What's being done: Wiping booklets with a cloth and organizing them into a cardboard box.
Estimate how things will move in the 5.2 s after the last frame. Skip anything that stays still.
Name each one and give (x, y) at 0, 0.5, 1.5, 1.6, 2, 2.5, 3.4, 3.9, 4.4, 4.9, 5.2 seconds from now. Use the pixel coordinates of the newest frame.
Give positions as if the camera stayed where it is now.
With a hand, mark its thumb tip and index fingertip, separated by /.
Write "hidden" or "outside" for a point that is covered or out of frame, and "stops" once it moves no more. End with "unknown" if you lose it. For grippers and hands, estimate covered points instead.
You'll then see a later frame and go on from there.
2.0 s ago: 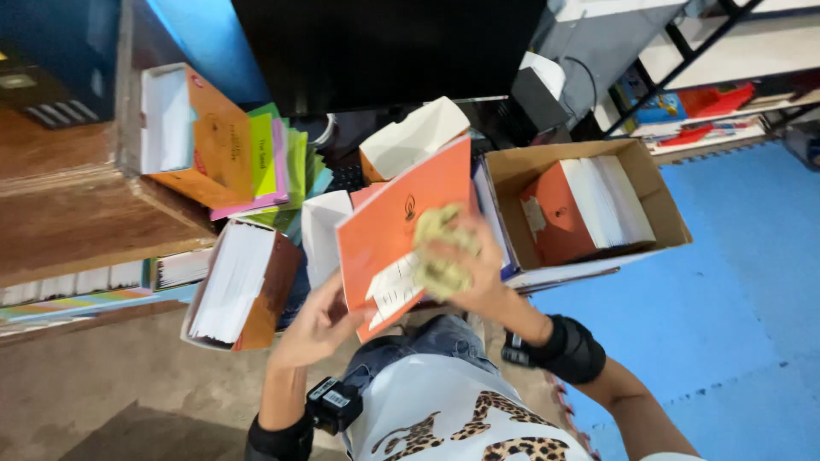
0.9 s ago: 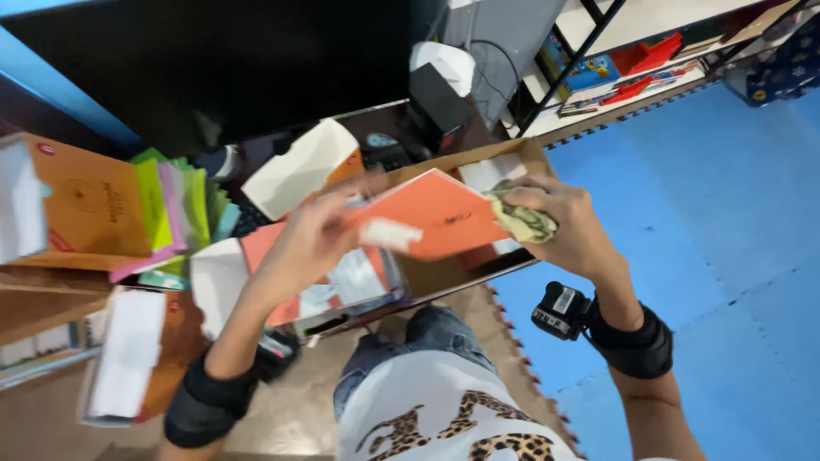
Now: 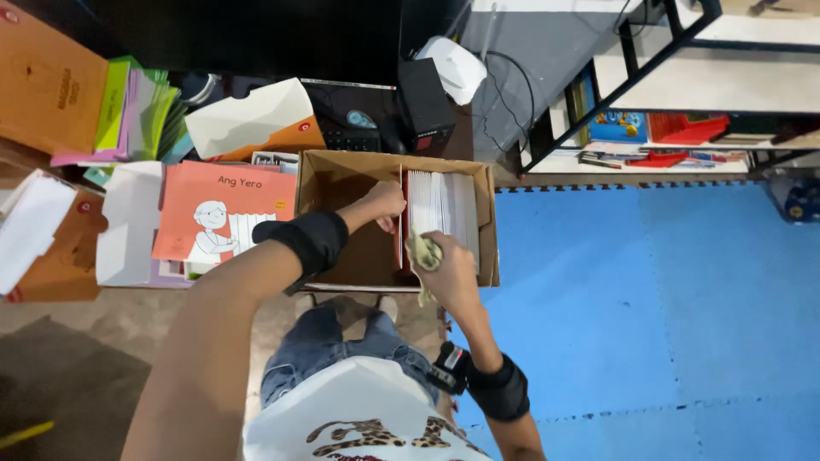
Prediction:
yellow-green cloth: (424, 255) (441, 264) (454, 257) (452, 260) (453, 264) (448, 271) (105, 208) (72, 231) (76, 209) (104, 186) (185, 203)
orange Ang Yero booklet: (402, 218) (405, 216) (401, 214) (400, 216) (403, 217) (415, 237) stops
orange Ang Yero booklet: (225, 214) (225, 214) (225, 214) (225, 214) (225, 214) (225, 214) (182, 172) (202, 188) (207, 193) (165, 176) (136, 185)
left hand: (400, 204)/(396, 216) (415, 198)/(396, 211) (405, 229)/(401, 239) (406, 230)/(399, 239) (414, 220)/(414, 217) (263, 188)/(263, 182) (110, 205)/(141, 184) (107, 211)/(152, 199) (104, 219)/(160, 202) (78, 229)/(123, 201) (46, 216)/(101, 199)
right hand: (414, 264)/(422, 238) (429, 266)/(438, 245) (441, 251)/(453, 242) (439, 253)/(451, 244) (441, 257)/(454, 245) (435, 264)/(451, 250) (96, 228)/(88, 196) (62, 256)/(36, 218) (79, 253)/(41, 195) (93, 212)/(91, 154) (193, 233)/(176, 183)

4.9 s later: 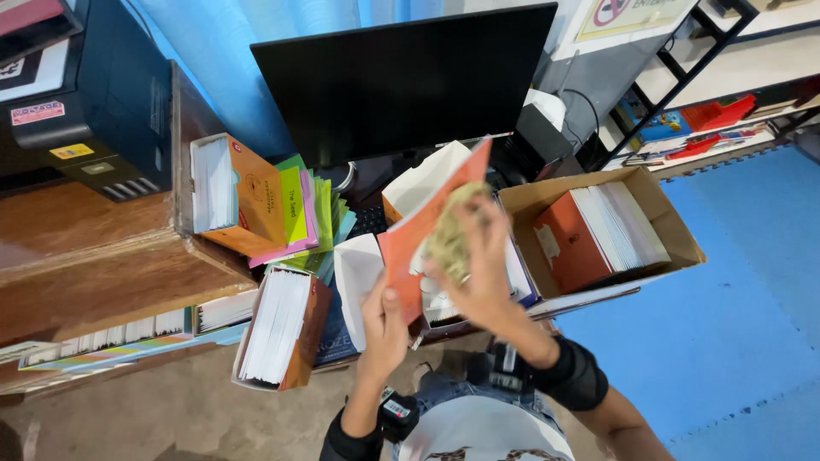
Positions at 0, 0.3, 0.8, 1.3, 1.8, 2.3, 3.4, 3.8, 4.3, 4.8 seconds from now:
yellow-green cloth: (454, 233) (463, 244) (460, 243) (460, 241) (535, 256) (516, 229) (583, 232) (604, 236) (732, 154) (632, 206)
orange Ang Yero booklet: (433, 230) (417, 243) (421, 255) (429, 252) (456, 263) (476, 275) (544, 285) (624, 193) (683, 141) (594, 207)
left hand: (391, 290)/(394, 265) (373, 285)/(382, 266) (376, 285)/(386, 265) (394, 281)/(400, 263) (420, 288)/(403, 250) (435, 318)/(429, 271) (493, 321)/(495, 275) (546, 254)/(552, 209) (581, 158)/(598, 128) (552, 195)/(526, 196)
right hand: (431, 262)/(457, 207) (468, 268)/(459, 228) (456, 266)/(459, 226) (458, 259)/(462, 222) (495, 262)/(501, 231) (512, 241)/(520, 207) (568, 247)/(588, 217) (583, 257)/(597, 220) (715, 173)/(713, 139) (623, 212)/(619, 196)

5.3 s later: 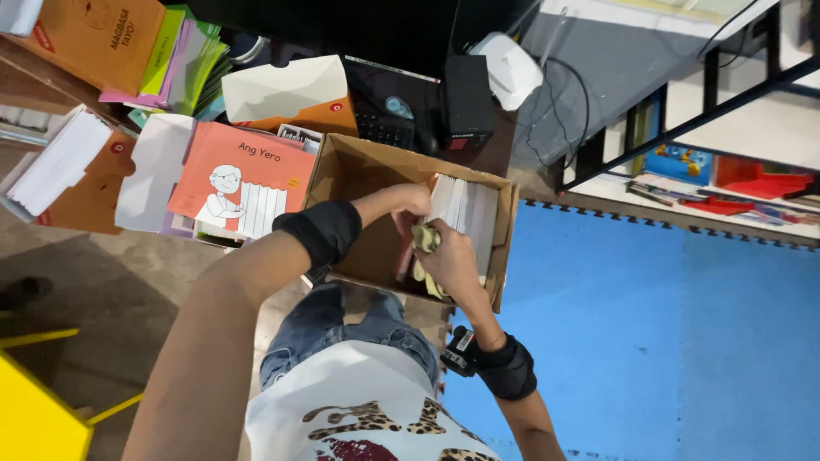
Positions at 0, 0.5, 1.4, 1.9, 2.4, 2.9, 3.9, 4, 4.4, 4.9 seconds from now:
yellow-green cloth: (427, 246) (437, 248) (440, 253) (430, 266) (367, 247) (239, 170) (226, 174) (222, 175) (263, 213) (243, 173)
orange Ang Yero booklet: (415, 230) (410, 226) (411, 222) (392, 228) stops
orange Ang Yero booklet: (243, 182) (243, 182) (243, 182) (243, 182) (264, 184) (187, 177) (106, 185) (100, 184) (158, 150) (12, 68)
left hand: (425, 215)/(426, 220) (423, 209)/(423, 202) (430, 206)/(419, 207) (416, 165)/(410, 130) (240, 184)/(199, 144) (186, 177)/(185, 147) (29, 214)/outside (18, 212)/outside (104, 189)/(119, 174) outside
right hand: (415, 244)/(426, 226) (426, 242)/(440, 226) (426, 248)/(439, 236) (418, 263)/(433, 245) (354, 245)/(366, 223) (227, 170)/(251, 144) (223, 183)/(212, 141) (219, 183)/(213, 145) (256, 190)/(267, 180) (231, 186)/(255, 145)

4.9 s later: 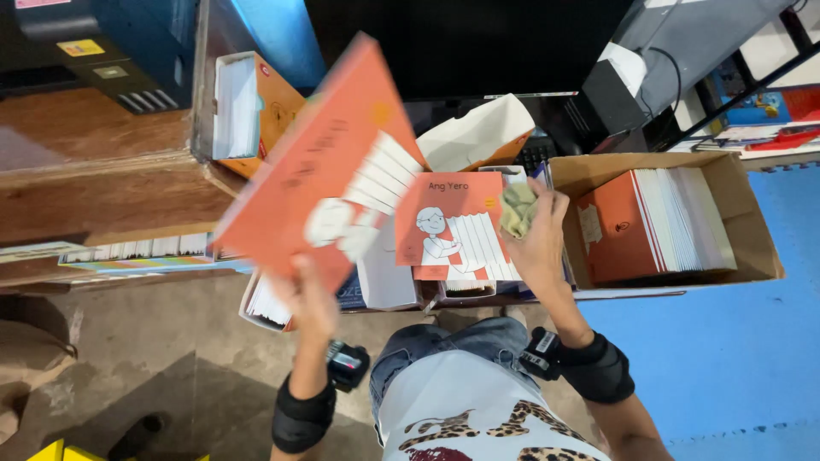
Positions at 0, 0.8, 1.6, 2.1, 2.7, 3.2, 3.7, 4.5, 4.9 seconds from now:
yellow-green cloth: (518, 209) (522, 188) (462, 254) (514, 241) (610, 187) (517, 228) (496, 248) (755, 251) (676, 258)
orange Ang Yero booklet: (327, 173) (459, 248) (459, 210) (478, 193) (497, 224) (462, 224) (472, 226) (677, 195) (631, 218)
left hand: (300, 257)/(264, 236) (425, 268)/(421, 235) (414, 248)/(422, 221) (476, 279)/(486, 239) (425, 266)/(428, 219) (405, 289)/(415, 243) (405, 278)/(420, 234) (466, 195)/(461, 172) (442, 228)/(395, 183)
right hand: (499, 225)/(532, 179) (490, 209)/(507, 177) (442, 274)/(442, 248) (470, 251)/(508, 198) (570, 199)/(615, 169) (489, 234)/(505, 208) (476, 264)/(486, 242) (730, 227)/(755, 212) (671, 233)/(685, 226)

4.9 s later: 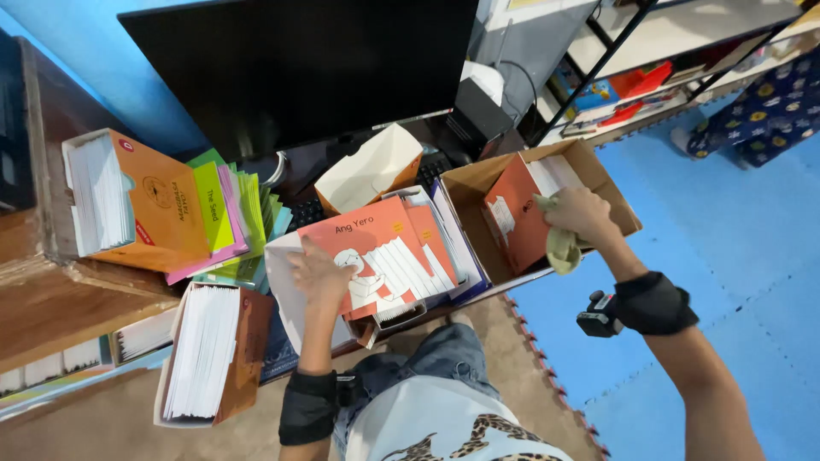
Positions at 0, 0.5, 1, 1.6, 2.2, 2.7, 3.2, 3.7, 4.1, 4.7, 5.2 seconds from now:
yellow-green cloth: (560, 238) (546, 252) (543, 251) (542, 219) (539, 221) (541, 220) (542, 222) (544, 224) (532, 229) (535, 224) (546, 148)
orange Ang Yero booklet: (516, 214) (509, 224) (496, 220) (487, 210) (485, 209) (483, 206) (486, 208) (492, 206) (487, 207) (488, 208) hidden
orange Ang Yero booklet: (368, 259) (384, 231) (439, 219) (488, 208) (490, 208) (483, 210) (508, 196) (522, 192) (500, 201) (489, 210) (554, 198)
left hand: (357, 270)/(299, 240) (359, 244)/(347, 234) (401, 256)/(383, 250) (446, 256)/(429, 254) (447, 255)/(424, 248) (443, 259)/(418, 247) (461, 245)/(443, 233) (475, 241)/(454, 226) (459, 247)/(435, 235) (449, 252)/(426, 238) (494, 234)/(465, 205)
right hand: (549, 219)/(559, 209) (534, 230)/(541, 221) (527, 226)/(537, 222) (523, 245)/(525, 242) (522, 236)/(512, 231) (525, 235)/(522, 232) (522, 237)/(518, 235) (526, 244)/(523, 240) (513, 251)/(513, 245) (519, 243)/(513, 237) (537, 178)/(547, 130)

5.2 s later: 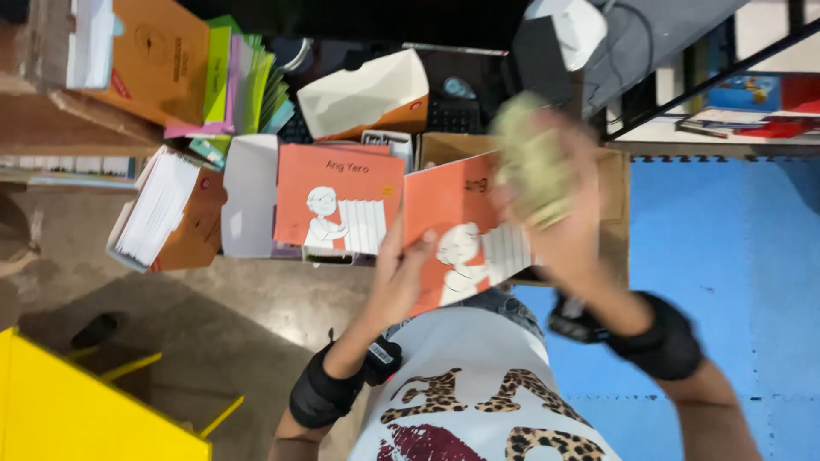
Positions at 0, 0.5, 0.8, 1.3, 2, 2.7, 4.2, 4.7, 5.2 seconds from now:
yellow-green cloth: (533, 160) (563, 180) (484, 254) (585, 178) (601, 171) (568, 200) (510, 244) (518, 246) (511, 241)
orange Ang Yero booklet: (464, 230) (484, 239) (465, 178) (484, 189) (527, 197) (560, 170) (482, 230) (492, 209) (498, 200)
left hand: (432, 232)/(426, 186) (461, 235)/(470, 194) (400, 202)/(414, 160) (486, 298)/(525, 261) (462, 245)/(468, 188) (493, 244)/(510, 193) (482, 209)/(474, 223) (498, 191)/(484, 197) (507, 189)/(487, 191)
right hand: (504, 193)/(545, 137) (529, 191)/(550, 155) (459, 270)/(463, 245) (543, 191)/(562, 148) (564, 173)/(608, 136) (530, 197)/(573, 157) (509, 255)/(512, 226) (525, 258)/(518, 213) (514, 253)/(511, 207)

